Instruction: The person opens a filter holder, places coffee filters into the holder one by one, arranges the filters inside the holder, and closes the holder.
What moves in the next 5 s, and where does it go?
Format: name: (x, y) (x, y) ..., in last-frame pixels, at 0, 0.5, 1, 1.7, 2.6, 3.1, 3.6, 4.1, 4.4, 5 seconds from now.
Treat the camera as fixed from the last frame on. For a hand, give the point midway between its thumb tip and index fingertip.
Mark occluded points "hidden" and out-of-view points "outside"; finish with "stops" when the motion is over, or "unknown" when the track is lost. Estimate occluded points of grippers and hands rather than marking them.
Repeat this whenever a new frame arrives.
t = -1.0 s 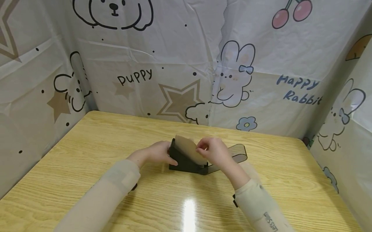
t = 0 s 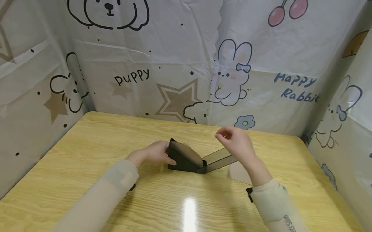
brown paper coffee filter: (239, 173) (239, 173) (246, 173) (251, 165) (253, 139) (252, 132) (244, 128) (232, 128) (226, 128) (209, 134)
right hand: (211, 136) (240, 155) (241, 165) (247, 157) (251, 136) (252, 129) (246, 127) (234, 128) (230, 128) (212, 134)

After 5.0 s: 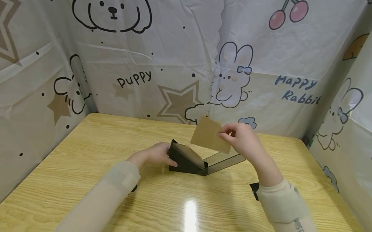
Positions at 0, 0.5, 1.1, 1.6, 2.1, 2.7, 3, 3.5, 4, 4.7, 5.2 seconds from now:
brown paper coffee filter: (210, 135) (201, 139) (193, 147) (189, 151) stops
translucent hinged filter holder lid: (224, 160) (224, 160) (224, 160) (224, 160) (224, 160) (224, 160) (224, 160) (224, 159) (223, 159) (216, 155) (206, 152)
right hand: (214, 135) (204, 140) (195, 146) (190, 151) (188, 155) (189, 155) (207, 143) (226, 150) (225, 153) (213, 146) (201, 150)

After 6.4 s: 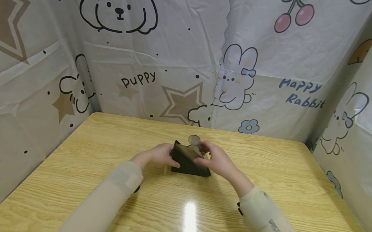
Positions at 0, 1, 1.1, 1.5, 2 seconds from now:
translucent hinged filter holder lid: (199, 150) (191, 152) stops

